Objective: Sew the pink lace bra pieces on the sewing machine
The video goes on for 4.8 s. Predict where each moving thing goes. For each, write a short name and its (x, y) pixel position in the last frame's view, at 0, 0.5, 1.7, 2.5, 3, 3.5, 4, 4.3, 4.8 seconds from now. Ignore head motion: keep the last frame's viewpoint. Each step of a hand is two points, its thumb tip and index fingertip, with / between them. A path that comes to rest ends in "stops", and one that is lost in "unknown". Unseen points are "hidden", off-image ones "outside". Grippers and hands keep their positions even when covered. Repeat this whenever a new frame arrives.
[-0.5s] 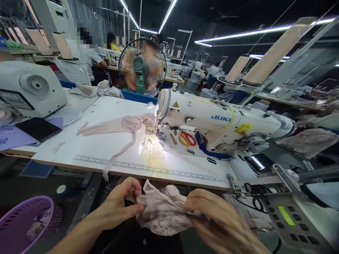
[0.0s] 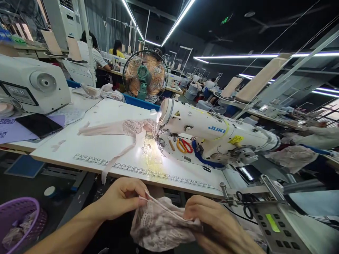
pink lace bra: (162, 224) (157, 220) (154, 189) (154, 191) (157, 191) (132, 173) (138, 136) (141, 157) (147, 148)
left hand: (147, 201)/(144, 203) (148, 202)/(145, 202) (139, 170)/(132, 171) (148, 166)/(138, 165) (149, 162)/(151, 166) (113, 159)/(119, 162) (139, 117)/(133, 118) (132, 143)/(134, 137) (148, 132)/(143, 133)
right hand: (194, 224)/(185, 225) (185, 216)/(183, 218) (174, 193)/(171, 189) (174, 191)/(170, 189) (187, 198)/(185, 197) (166, 174)/(166, 175) (151, 148)/(155, 151) (156, 159)/(156, 156) (159, 149)/(156, 139)

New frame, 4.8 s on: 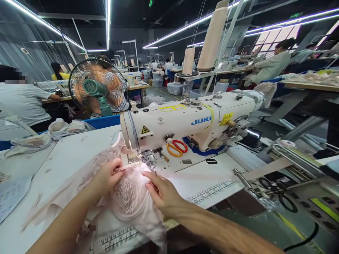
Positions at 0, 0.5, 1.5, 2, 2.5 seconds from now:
pink lace bra: (131, 196) (135, 205) (141, 207) (142, 204) (142, 203)
left hand: (125, 169)/(118, 174) (133, 182)/(140, 173) (149, 186)/(148, 173) (150, 182)/(149, 173) (148, 178)/(148, 167)
right hand: (148, 186)/(139, 174) (149, 190)/(147, 194) (148, 191)/(145, 178) (149, 186)/(145, 180) (149, 182)/(146, 181)

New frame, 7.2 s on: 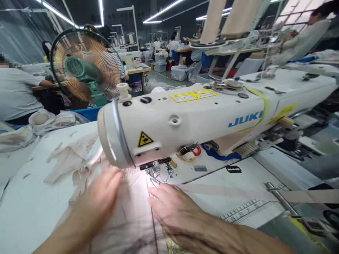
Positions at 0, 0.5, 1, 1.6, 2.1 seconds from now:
pink lace bra: (130, 208) (127, 183) (125, 179) (113, 174) (111, 171)
left hand: (115, 186)/(124, 174) (141, 205)/(145, 185) (150, 223)/(155, 214) (139, 205)/(149, 197) (138, 207)/(151, 194)

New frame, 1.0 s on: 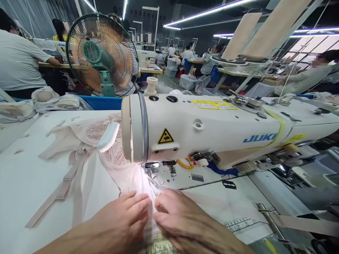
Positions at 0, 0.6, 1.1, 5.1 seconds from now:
pink lace bra: (123, 173) (113, 166) (110, 163) (97, 202)
pink lace bra: (85, 134) (85, 134) (85, 134) outside
orange and red scissors: (186, 163) (186, 163) (186, 163) outside
left hand: (143, 221)/(148, 214) (133, 202)/(144, 196) (132, 204)/(147, 193) outside/(111, 224)

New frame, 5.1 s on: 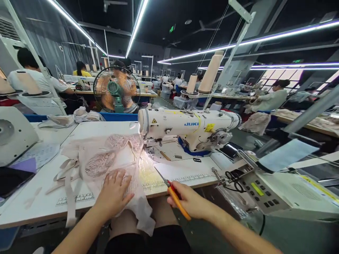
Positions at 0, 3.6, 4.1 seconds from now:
pink lace bra: (103, 166) outside outside
orange and red scissors: (173, 193) (155, 235) (135, 249)
right hand: (165, 202)/(173, 197) outside/(161, 244) outside/(143, 250)

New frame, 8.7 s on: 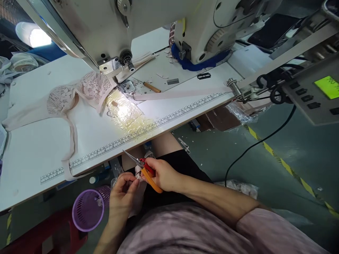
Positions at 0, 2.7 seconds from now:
pink lace bra: (139, 190) (132, 202)
left hand: (139, 179)/(135, 181) (137, 205)/(138, 205)

